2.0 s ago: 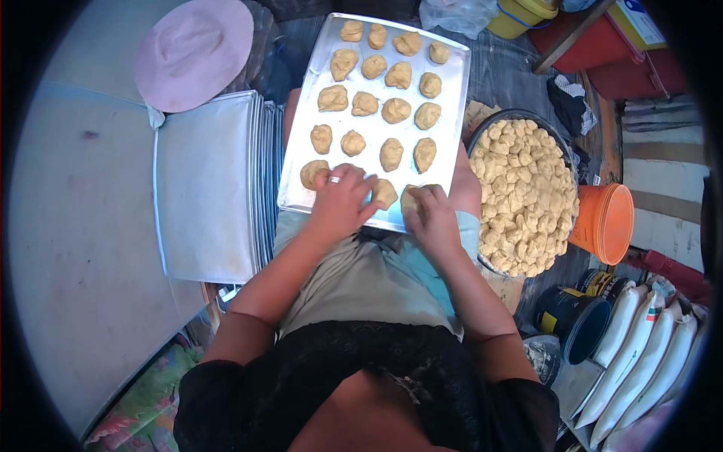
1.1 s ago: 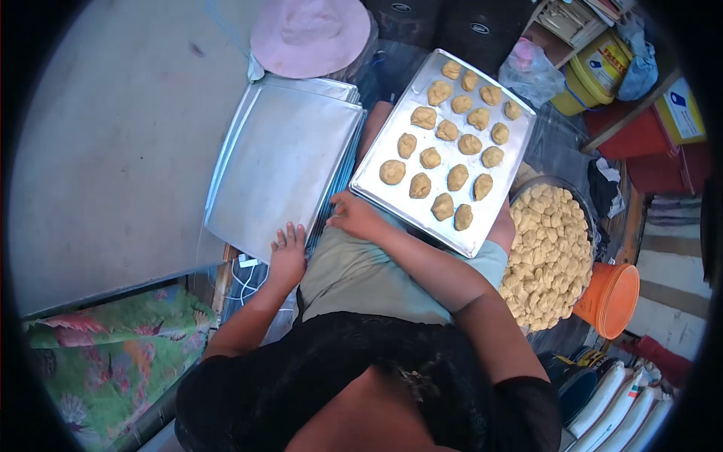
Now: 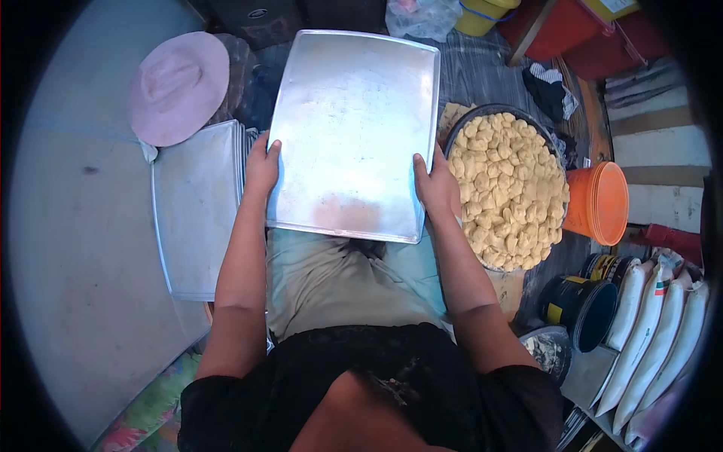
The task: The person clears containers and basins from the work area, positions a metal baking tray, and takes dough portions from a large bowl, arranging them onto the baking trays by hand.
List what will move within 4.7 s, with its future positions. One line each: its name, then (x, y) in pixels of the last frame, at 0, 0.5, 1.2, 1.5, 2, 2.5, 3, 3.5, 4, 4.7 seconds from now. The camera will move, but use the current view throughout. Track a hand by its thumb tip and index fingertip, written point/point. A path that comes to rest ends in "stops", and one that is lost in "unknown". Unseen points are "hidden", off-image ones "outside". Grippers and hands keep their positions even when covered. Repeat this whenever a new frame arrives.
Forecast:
metal baking tray: (354, 133) (349, 128) (367, 113) stops
left hand: (276, 142)/(271, 131) (274, 143)/(266, 131) (504, 132)/(502, 100) (510, 147)/(495, 126) (481, 183)/(499, 165) (474, 166)/(485, 158) (470, 166)/(479, 157) (491, 162)/(486, 144) (501, 160)/(495, 132) (490, 173)/(488, 149)
right hand: (419, 161)/(435, 136) (329, 131)/(343, 95) (494, 191)/(501, 172) (508, 179)/(525, 165) (505, 236)/(518, 200) (498, 176)/(499, 175) (504, 167)/(502, 169) (505, 136)/(516, 135) (506, 150)/(512, 139) (496, 155)/(507, 139)

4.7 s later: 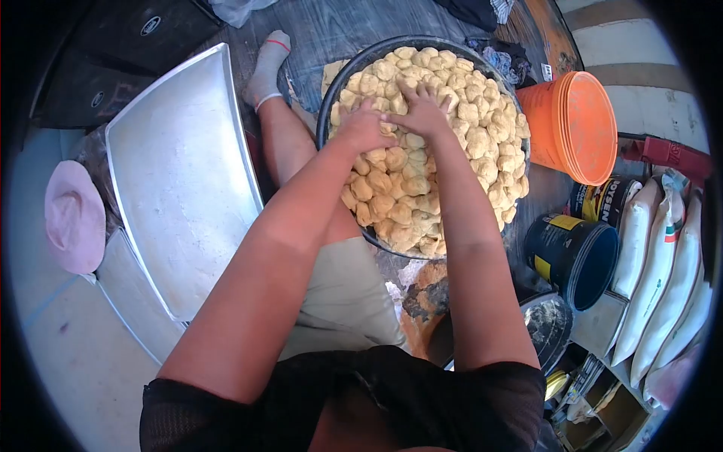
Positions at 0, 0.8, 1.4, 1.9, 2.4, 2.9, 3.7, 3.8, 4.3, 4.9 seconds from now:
clump of dough pieces: hidden hidden hidden hidden hidden hidden hidden (380, 149) (396, 142) (262, 151)
left hand: (391, 147)/(381, 112) (389, 191)/(388, 136) (388, 185)/(384, 137) (385, 182)/(383, 136) (384, 180)/(381, 134) (382, 178)/(381, 133) (382, 179)/(377, 127) (382, 178)/(371, 121) (380, 159)/(384, 135) (248, 193)/(220, 120)
right hand: (394, 117)/(405, 87) (406, 96)/(407, 100) (404, 88)/(407, 89) (362, 49)/(367, 48) (397, 62)/(398, 57) (395, 81)/(401, 81) (362, 72)/(379, 61) (377, 134)/(394, 106) (399, 154)/(397, 121) (261, 171)/(255, 102)

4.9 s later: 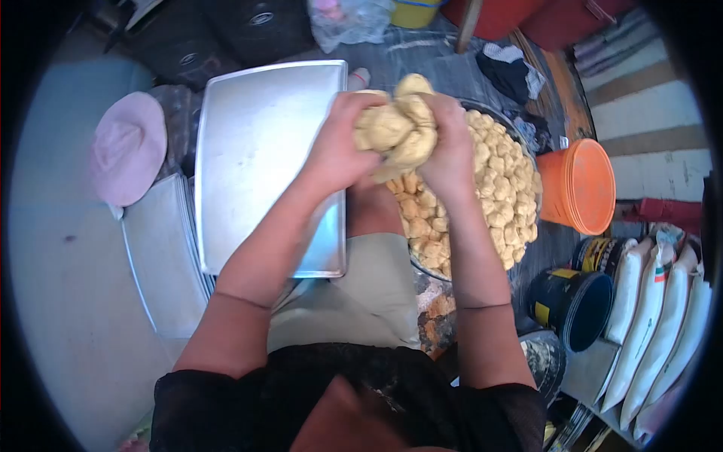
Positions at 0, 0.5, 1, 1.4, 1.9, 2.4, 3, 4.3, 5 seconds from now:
clump of dough pieces: (395, 129) (248, 190) (244, 201) stops
dough piece: hidden hidden hidden (225, 159) (215, 102) (210, 107) stops
dough piece: hidden hidden hidden (253, 122) (225, 110) (222, 103) (223, 102) (229, 102) (235, 101)
dough piece: hidden hidden hidden hidden (238, 130) (239, 112) (257, 86) hidden (258, 89)
dough piece: hidden hidden hidden hidden (257, 147) (257, 147) (290, 77) stops
dough piece: hidden hidden hidden hidden hidden hidden hidden (235, 174) (243, 152)
left hand: (375, 151)/(381, 101) (214, 216)/(199, 172) (197, 198)/(185, 183) (213, 147)/(216, 147) (211, 109)/(205, 99) (208, 108)/(203, 101) (261, 98)/(263, 87) (207, 144)/(202, 133) (230, 153)/(232, 147)
right hand: (395, 137)/(415, 98) (290, 184)/(282, 148) (309, 139)/(321, 108) (256, 116)/(249, 109) (225, 113)/(227, 99) (236, 116)/(239, 103) (275, 81)/(282, 67) (231, 111)/(226, 95) (244, 153)/(243, 146)

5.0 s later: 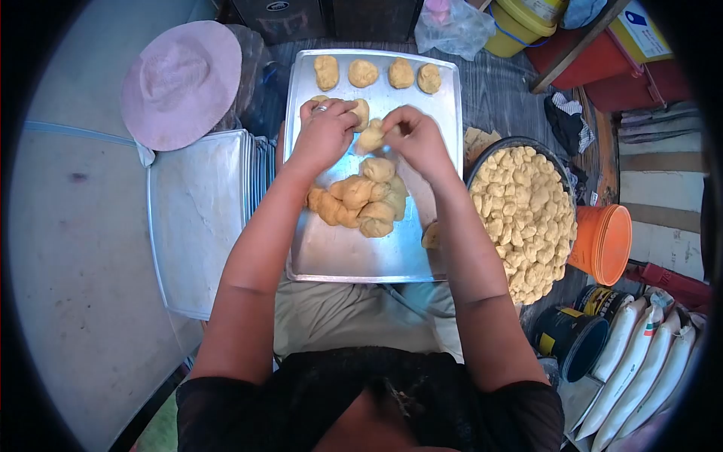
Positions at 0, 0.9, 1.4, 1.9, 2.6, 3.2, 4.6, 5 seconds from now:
dough piece: (372, 137) (399, 117) stops
dough piece: (377, 169) (428, 120) stops
dough piece: hidden hidden hidden (321, 220) (314, 146) hidden (316, 155) (316, 155)
dough piece: hidden hidden hidden (385, 188) (352, 156) (355, 155) (353, 164) (353, 164)
dough piece: hidden hidden hidden (356, 217) (350, 217) (395, 164) (395, 164) (398, 157)
dough piece: hidden hidden hidden hidden hidden (402, 213) (422, 189) (423, 166)
left hand: (352, 131)/(355, 124) (406, 127)/(393, 118) (341, 113)/(331, 103) (332, 224)/(334, 210) (320, 161)/(319, 148) (368, 169)/(368, 149) (410, 189)/(402, 180) (396, 170)/(397, 161)
right hand: (383, 140)/(383, 132) (425, 114)/(432, 107) (404, 86)/(402, 61) (388, 201)/(385, 189) (359, 222)/(349, 202) (404, 222)/(406, 205) (428, 188)/(427, 180) (425, 174)/(426, 159)

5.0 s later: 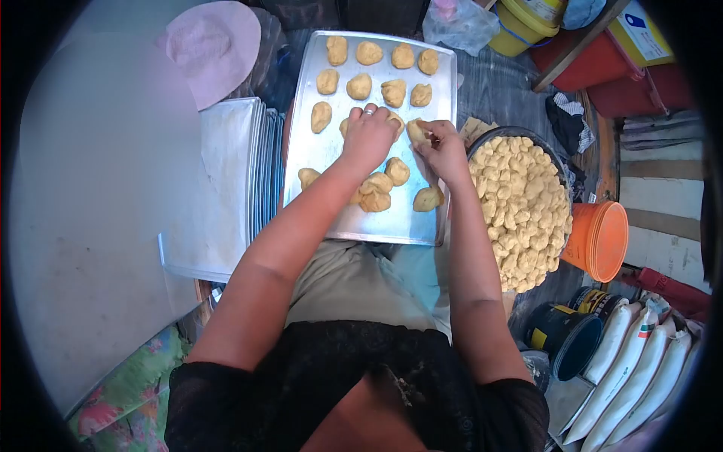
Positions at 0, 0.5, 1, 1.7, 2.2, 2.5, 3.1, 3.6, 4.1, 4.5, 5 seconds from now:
dough piece: hidden (351, 205) (320, 151) (317, 157) stops
dough piece: hidden (378, 198) (364, 173) (358, 156) (356, 153) (348, 158) (350, 164) stops
dough piece: (396, 171) (401, 185) (417, 170) (411, 171) (387, 168) stops
dough piece: hidden hidden (374, 208) (374, 208) (387, 208) (419, 168) stops
dough piece: (308, 179) (308, 179) (308, 179) (308, 179) (308, 179) (308, 179) (308, 194) (307, 200) stops
dough piece: hidden hidden (319, 219) hidden hidden hidden (319, 227) (341, 208) stops
dough piece: (427, 199) (427, 199) (427, 199) (427, 199) (427, 199) (427, 199) (427, 199) (388, 211) (381, 210) stops
dough piece: hidden hidden hidden hidden hidden hidden hidden hidden hidden (499, 203) (412, 214)
left hand: (392, 135)/(393, 127) (352, 214)/(355, 195) (319, 156)/(310, 142) (363, 182)/(369, 160) (379, 178)/(387, 166) (381, 188)/(389, 175) (310, 204)/(301, 184) (329, 215)/(322, 196) (350, 222)/(345, 199) (336, 201)/(326, 175) (392, 211)/(391, 200)
right hand: (418, 139)/(420, 126) (405, 192)/(403, 173) (367, 168)/(369, 162) (402, 177)/(408, 162) (385, 213)/(392, 192) (411, 171)/(431, 162) (345, 247)/(336, 229) (382, 217)/(392, 200) (426, 208)/(431, 192) (494, 209)/(500, 202) (401, 226)/(406, 204)

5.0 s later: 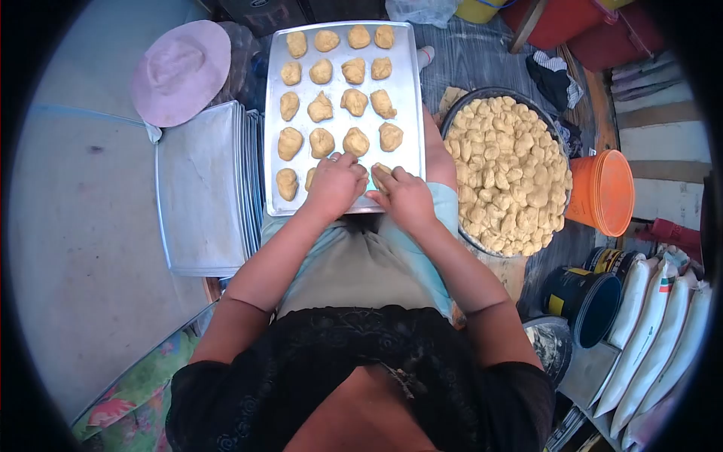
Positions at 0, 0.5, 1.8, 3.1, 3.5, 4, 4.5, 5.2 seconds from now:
metal baking tray: (200, 190) (200, 190) (200, 190) (200, 190) (200, 190) (206, 200) (220, 180) (343, 114)
dough piece: (313, 180) (313, 180) (313, 180) (314, 181) (280, 183) (278, 185) (278, 185) hidden
dough piece: (382, 176) (381, 176) (381, 176) hidden (335, 187) (353, 187) (353, 187) hidden
left hand: (363, 178)/(361, 168) (359, 134)/(354, 120) (288, 130)/(276, 111) (319, 193)/(315, 176) (286, 195)/(276, 177) (252, 252)/(238, 231) (229, 236)/(212, 223) (273, 134)/(272, 123)
right hand: (374, 191)/(376, 168) (386, 134)/(395, 115) (352, 143)/(353, 129) (355, 170)/(359, 147) (344, 169)/(340, 157) (265, 236)/(253, 221) (240, 211)/(239, 205) (408, 144)/(429, 119)

